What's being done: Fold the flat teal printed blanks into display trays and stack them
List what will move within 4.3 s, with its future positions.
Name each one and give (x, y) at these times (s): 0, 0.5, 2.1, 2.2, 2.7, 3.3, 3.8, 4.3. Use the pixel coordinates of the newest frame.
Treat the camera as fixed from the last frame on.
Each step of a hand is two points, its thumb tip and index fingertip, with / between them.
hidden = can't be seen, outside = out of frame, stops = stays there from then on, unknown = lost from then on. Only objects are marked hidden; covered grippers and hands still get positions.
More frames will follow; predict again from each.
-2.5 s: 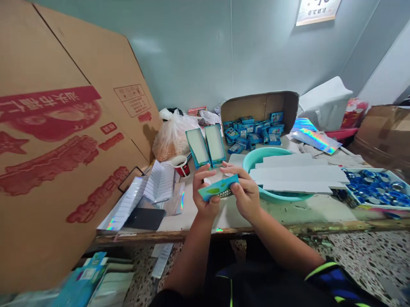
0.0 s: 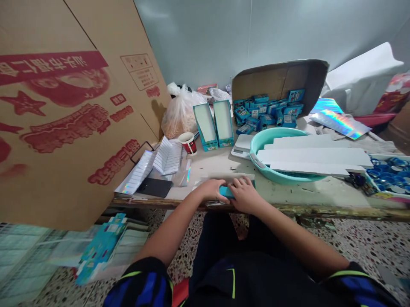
teal printed display tray blank: (224, 189) (226, 189) (219, 169) (227, 169) (233, 186) (229, 180) (239, 198) (235, 184)
left hand: (231, 199)/(224, 191) (229, 196)/(224, 192) (201, 171)/(197, 161) (201, 182)/(184, 166) (228, 196)/(222, 196) (211, 183)/(211, 195) (229, 196)/(219, 182) unknown
right hand: (230, 199)/(228, 189) (231, 196)/(234, 193) (232, 190)/(233, 170) (239, 185)/(236, 180) (229, 203)/(235, 193) (238, 196)/(242, 176) (245, 181)/(233, 178) (250, 179)/(270, 150)

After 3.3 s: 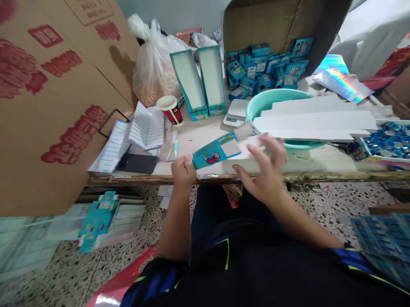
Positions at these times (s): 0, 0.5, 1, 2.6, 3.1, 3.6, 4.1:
teal printed display tray blank: (219, 151) (232, 170) (227, 153) (214, 158) (214, 144) stops
left hand: (198, 156)/(200, 169) (221, 169)/(208, 153) unknown
right hand: (230, 168)/(235, 145) (240, 150)/(225, 148) (249, 145)/(283, 99) (217, 186)/(214, 175) (218, 165)/(215, 158) (219, 151)/(221, 146) (216, 151)/(221, 148)

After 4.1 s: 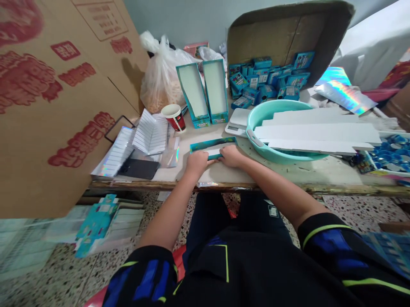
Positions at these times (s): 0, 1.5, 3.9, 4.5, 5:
teal printed display tray blank: (213, 150) (212, 155) (201, 150) stops
teal printed display tray blank: hidden hidden (258, 195) (249, 219) (259, 208)
left hand: (217, 159)/(207, 160) (202, 153)/(201, 153) (192, 186)/(213, 166) (239, 205)/(219, 168) (247, 194)/(240, 181)
right hand: (218, 159)/(223, 156) (212, 163)/(221, 162) (302, 181)/(306, 171) (273, 226)/(287, 180) (279, 220)/(280, 184)

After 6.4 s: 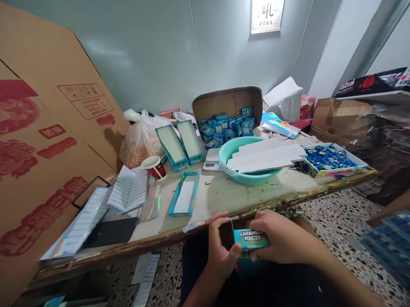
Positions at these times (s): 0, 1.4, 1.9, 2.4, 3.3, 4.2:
teal printed display tray blank: (251, 246) (245, 221) (247, 224) (216, 174) (239, 192) (238, 200)
left hand: (237, 248)/(231, 230) (234, 240)/(239, 233) (235, 232)/(233, 218) unknown
right hand: (256, 263)/(259, 246) (246, 282)/(243, 282) unknown

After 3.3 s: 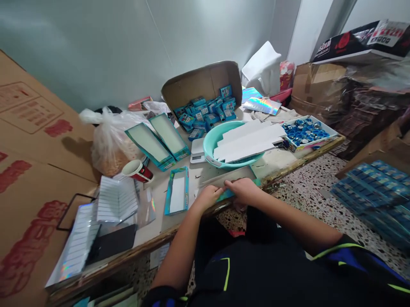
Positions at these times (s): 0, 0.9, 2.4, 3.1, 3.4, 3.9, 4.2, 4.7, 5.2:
teal printed display tray blank: (227, 182) (228, 189) (234, 190) (226, 194) (224, 193) (226, 197) (219, 188) (218, 197) (228, 196)
left hand: (226, 187)/(218, 200) (233, 199)/(226, 199) (204, 214)/(213, 210) (218, 212)/(212, 209) (219, 210)/(214, 209) (225, 209)/(213, 212) (202, 202)/(194, 208) (210, 192)/(190, 174) (218, 185)/(221, 177)
right hand: (234, 199)/(228, 187) (239, 197)/(242, 194) (219, 215)/(218, 173) (223, 209)/(222, 197) (221, 209)/(224, 199) (221, 211)/(227, 207) (232, 198)/(228, 192) (221, 171)/(216, 164) (230, 167)/(233, 180)

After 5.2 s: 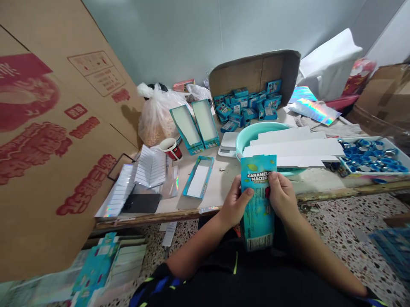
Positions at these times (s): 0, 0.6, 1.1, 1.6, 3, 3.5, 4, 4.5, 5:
teal printed display tray blank: (258, 200) (230, 186) (234, 184) (231, 192) (202, 171) (206, 174) (206, 177) (211, 178) (211, 178)
left hand: (251, 187)/(253, 178) (218, 192)/(218, 188) (227, 202)/(224, 190) (219, 188)/(231, 191) (193, 194)/(194, 199) (192, 192)/(195, 189) (211, 153)/(209, 153) (224, 158)/(223, 158) (214, 153)/(216, 153)
right hand: (271, 172)/(266, 186) (235, 195)/(238, 179) (233, 210)/(228, 207) (227, 227)/(225, 226) (195, 191)/(197, 194) (198, 196)/(203, 196) (198, 207)/(201, 202) stops

